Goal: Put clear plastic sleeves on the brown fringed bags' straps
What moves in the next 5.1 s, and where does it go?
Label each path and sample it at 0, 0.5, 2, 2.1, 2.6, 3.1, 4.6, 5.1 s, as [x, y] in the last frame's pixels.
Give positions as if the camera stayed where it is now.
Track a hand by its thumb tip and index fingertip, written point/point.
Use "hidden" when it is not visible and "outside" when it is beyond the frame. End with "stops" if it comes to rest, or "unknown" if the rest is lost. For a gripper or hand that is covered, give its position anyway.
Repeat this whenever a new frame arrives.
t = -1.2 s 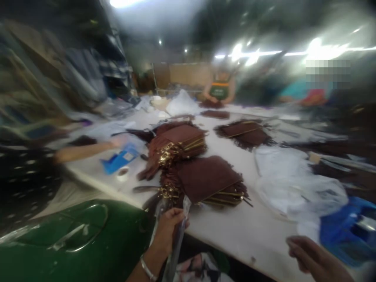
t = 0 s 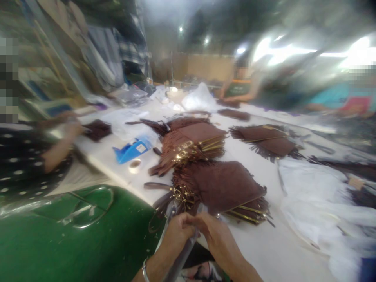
clear plastic sleeve: [187, 245] [191, 244] [207, 229] [207, 229] [205, 264] [205, 269] [213, 230] hidden
left hand: [196, 230]/[199, 224] [199, 221]/[197, 226] [205, 231]/[206, 231] [205, 230]/[206, 233] [208, 230]/[202, 233] [206, 234]/[207, 237] [220, 239]/[212, 245] unknown
right hand: [202, 224]/[196, 223] [205, 226]/[200, 217] [209, 222]/[203, 229] [210, 223]/[204, 230] [215, 227]/[210, 235] [217, 228]/[212, 233] [241, 231]/[225, 236] unknown

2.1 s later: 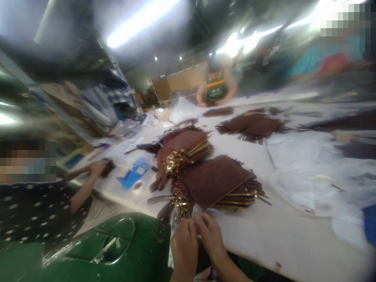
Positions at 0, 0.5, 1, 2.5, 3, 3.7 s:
clear plastic sleeve: [197, 222] [197, 251] [198, 255] [200, 220] hidden hidden
left hand: [195, 223]/[197, 226] [197, 222]/[194, 227] [198, 227]/[200, 229] [204, 226]/[203, 234] unknown
right hand: [195, 215]/[196, 224] [199, 217]/[199, 226] [200, 217]/[201, 224] [222, 214]/[216, 224] unknown

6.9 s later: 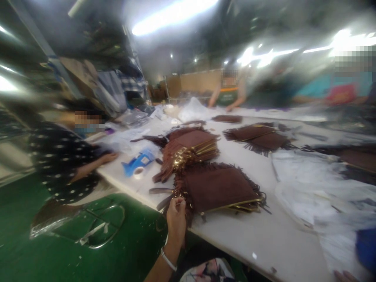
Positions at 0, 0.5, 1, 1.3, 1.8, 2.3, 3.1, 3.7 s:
bunch of brown fringed bags: [219, 188] [210, 187] [217, 189] [209, 186] [215, 183] [214, 183] [221, 189] [212, 182]

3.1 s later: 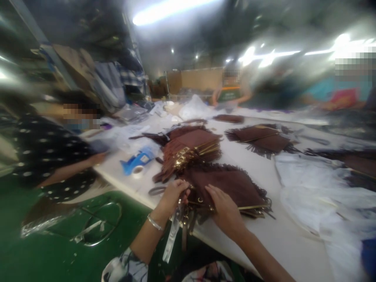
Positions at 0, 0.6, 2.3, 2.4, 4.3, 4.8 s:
bunch of brown fringed bags: [223, 190] [213, 183] [218, 192] [218, 192] [214, 186] [221, 190]
left hand: [191, 183]/[189, 187] [186, 205]/[185, 203] [188, 204]/[189, 202] [187, 206]/[188, 203] unknown
right hand: [216, 203]/[208, 186] [222, 181]/[223, 176] [216, 200]/[211, 191] [216, 198]/[212, 190] [222, 195]/[222, 189] [229, 214]/[226, 203]

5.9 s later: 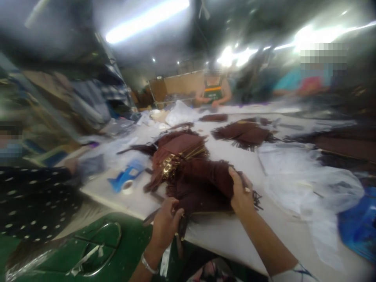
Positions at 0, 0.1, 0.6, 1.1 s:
bunch of brown fringed bags: [209, 180] [208, 180] [208, 190] [208, 190]
left hand: [180, 210]/[179, 201] [184, 216]/[182, 205] [187, 195]/[188, 193] [174, 203]/[185, 196]
right hand: [231, 171]/[228, 170] [230, 171]/[228, 170] [226, 178]/[223, 178] unknown

